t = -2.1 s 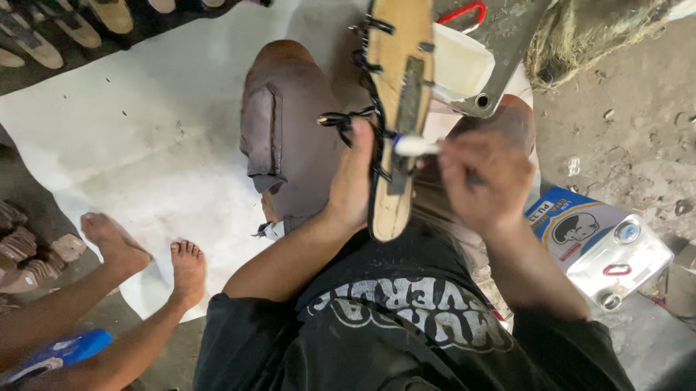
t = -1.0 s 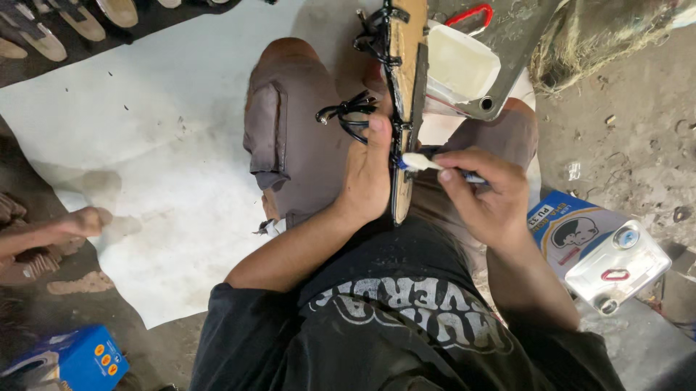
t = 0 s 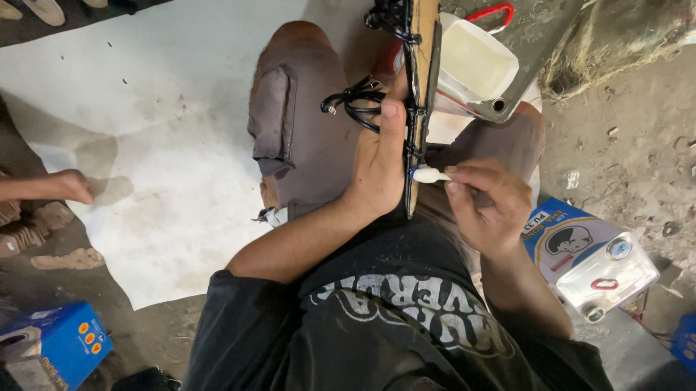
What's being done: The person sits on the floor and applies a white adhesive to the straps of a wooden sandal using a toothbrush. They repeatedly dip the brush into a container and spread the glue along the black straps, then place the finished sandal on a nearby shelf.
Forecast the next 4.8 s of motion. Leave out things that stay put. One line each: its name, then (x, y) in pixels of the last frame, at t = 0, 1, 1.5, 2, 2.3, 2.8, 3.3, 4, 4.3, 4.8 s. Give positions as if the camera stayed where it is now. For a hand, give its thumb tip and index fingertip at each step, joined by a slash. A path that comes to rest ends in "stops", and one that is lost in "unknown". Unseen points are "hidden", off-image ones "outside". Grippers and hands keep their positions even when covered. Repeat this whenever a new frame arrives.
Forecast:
white and blue toothbrush: (457, 179) (482, 196) (560, 150) (558, 109) (553, 107) (550, 106) (551, 110) (528, 75) (544, 139) (484, 182)
black-strapped sandal with tan sole: (415, 98) (444, 52) (473, 82) (461, 80) (460, 86) (456, 88) (436, 93) (400, 94) (405, 98) (445, 98)
left hand: (390, 108)/(412, 62) (421, 113)/(439, 88) (457, 141)/(473, 88) (457, 135)/(450, 61) (459, 132)/(451, 58) (455, 134)/(445, 60) (437, 136)/(433, 67) (393, 142)/(391, 118) (397, 141)/(390, 132) (421, 159)/(418, 160)
right hand: (454, 178)/(455, 173) (468, 151)/(496, 150) (518, 126)/(540, 121) (538, 114)/(542, 102) (535, 118)/(538, 104) (535, 118)/(538, 104) (552, 120)/(557, 110) (510, 71)/(505, 62) (524, 129)/(522, 119) (480, 184)/(479, 174)

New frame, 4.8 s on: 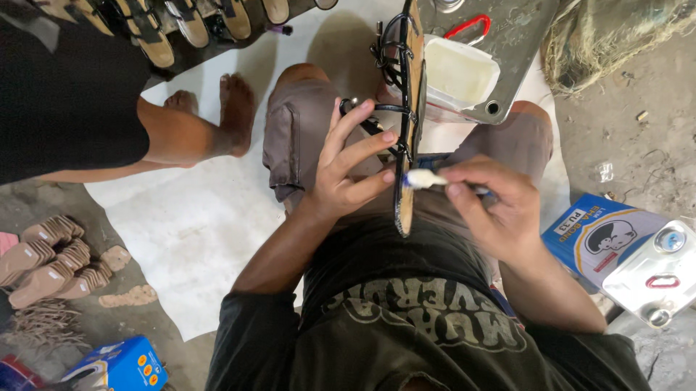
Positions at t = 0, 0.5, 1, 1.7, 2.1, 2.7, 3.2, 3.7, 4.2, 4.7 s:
white and blue toothbrush: (457, 185) (455, 196) (466, 175) (478, 169) (479, 172) (493, 143) (478, 167) (483, 164) (472, 182) (474, 182)
black-strapped sandal with tan sole: (408, 114) (402, 120) (420, 142) (422, 157) (427, 162) (424, 181) (420, 179) (417, 176) (418, 165) (410, 160)
left hand: (398, 170)/(389, 171) (399, 164)/(394, 155) (414, 189)/(409, 157) (417, 199)/(414, 148) (423, 203)/(417, 129) (410, 191)/(424, 121) (408, 182)/(414, 110) (404, 175)/(415, 106) (403, 176)/(410, 112) (405, 177)/(412, 111)
right hand: (454, 187)/(450, 178) (452, 199)/(452, 192) (465, 184)/(468, 175) (475, 173)/(477, 163) (471, 173)/(476, 167) (486, 144)/(492, 135) (474, 167)/(480, 160) (482, 163)/(485, 158) (474, 181)/(476, 175) (475, 181)/(473, 175)

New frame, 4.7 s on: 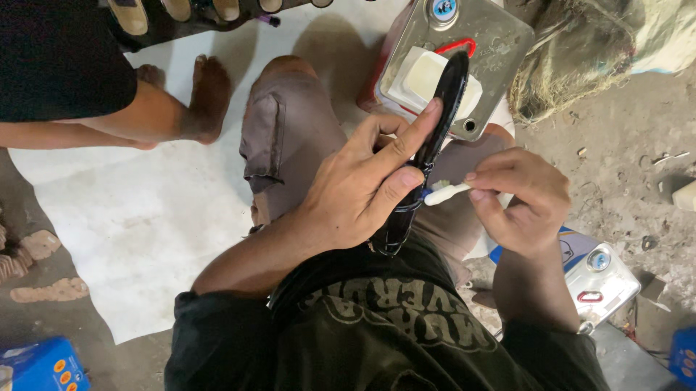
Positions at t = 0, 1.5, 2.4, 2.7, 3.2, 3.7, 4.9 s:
white and blue toothbrush: (472, 186) (455, 184) (460, 205) (459, 209) (470, 183) (487, 117) (458, 205)
black-strapped sandal with tan sole: (424, 157) (411, 169) (409, 162) (407, 154) (406, 161) (411, 173) (401, 145)
left hand: (418, 174)/(430, 109) (398, 169)/(397, 174) (392, 165)/(392, 171) (390, 160)/(390, 165) (383, 148)/(392, 154) (377, 166)/(396, 152) (392, 182)/(397, 135)
right hand: (473, 185)/(473, 178) (452, 187)/(455, 179) (460, 206)/(462, 198) (457, 210)/(462, 202) (471, 180)/(475, 172) (471, 114)/(469, 111) (459, 205)/(460, 197)

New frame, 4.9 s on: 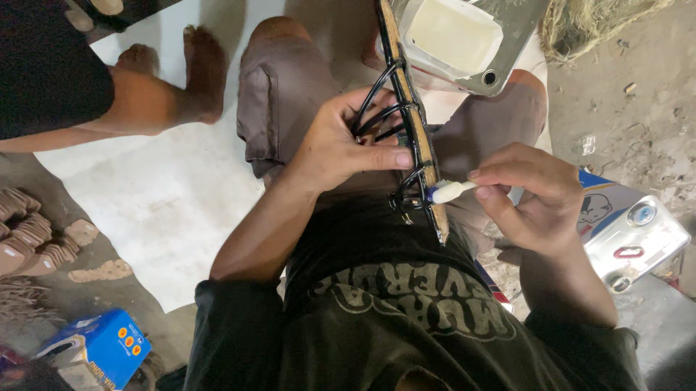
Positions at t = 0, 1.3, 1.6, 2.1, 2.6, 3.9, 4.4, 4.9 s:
white and blue toothbrush: (478, 184) (610, 45) (661, 32) outside (627, 162) (583, 226) (602, 90) (533, 107)
black-strapped sandal with tan sole: (411, 117) (495, 109) (547, 134) outside hidden hidden hidden hidden
black-strapped sandal with tan sole: hidden hidden hidden hidden hidden hidden outside (540, 32)
left hand: (402, 162)/(405, 105) (429, 189)/(410, 152) (436, 160)/(452, 81) outside outside outside (520, 64)/(527, 45) (425, 10)/outside
right hand: (480, 184)/(480, 174) (582, 88)/(553, 62) (620, 73)/(593, 61) outside (615, 138)/(609, 149) (571, 198)/(560, 204) (573, 93)/(578, 94) (478, 128)/(516, 114)

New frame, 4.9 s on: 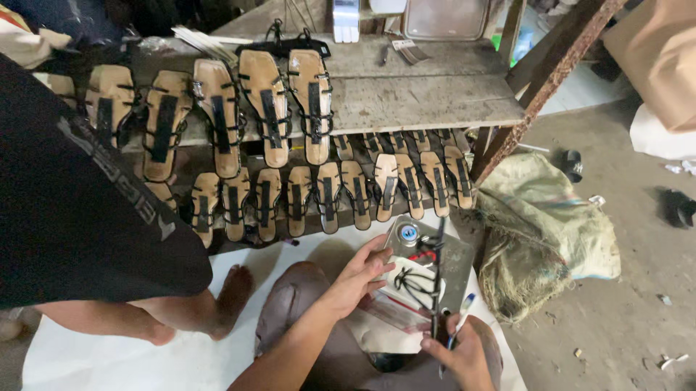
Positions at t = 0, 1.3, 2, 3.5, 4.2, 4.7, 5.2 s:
white and blue toothbrush: (457, 329) (474, 319) (460, 316) (427, 345) (430, 333) (431, 353) (434, 343)
black-strapped sandal with tan sole: (436, 280) (397, 313) (391, 312) (386, 284) (385, 288) (390, 290) (396, 302)
left hand: (381, 265)/(385, 245) (376, 289)/(382, 271) (389, 321)/(380, 273) (390, 356)/(383, 327) (393, 361)/(392, 333) (397, 363)/(388, 330) (399, 371)/(389, 319)
right hand: (426, 342)/(448, 334) (465, 329)/(468, 319) (462, 328)/(464, 316) (429, 349)/(427, 339) (434, 337)/(434, 331) (431, 354)/(433, 347) (433, 345)/(435, 338)

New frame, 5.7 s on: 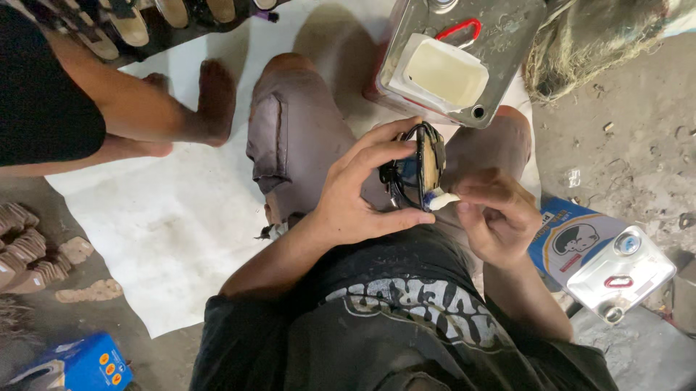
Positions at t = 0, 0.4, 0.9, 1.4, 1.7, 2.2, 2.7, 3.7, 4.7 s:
white and blue toothbrush: (463, 197) (469, 180) (488, 155) (483, 160) (477, 165) (488, 164) (472, 158) (496, 59) (484, 117)
black-strapped sandal with tan sole: (425, 168) (429, 174) (434, 195) (429, 201) (425, 197) (427, 202) (422, 204) (392, 144) (411, 162)
left hand: (427, 219)/(411, 146) (430, 219)/(417, 136) (424, 192)/(428, 114) (420, 175)/(432, 103) (410, 162)/(426, 97) (413, 161)/(433, 96) (386, 160)/(421, 116) (353, 91)/(396, 109) (387, 98)/(406, 75)
right hand: (463, 196)/(465, 191) (468, 183)/(471, 175) (484, 158)/(488, 153) (479, 159)/(484, 152) (477, 162)/(482, 157) (489, 163)/(491, 157) (473, 162)/(474, 158) (499, 67)/(497, 58) (485, 131)/(485, 114)

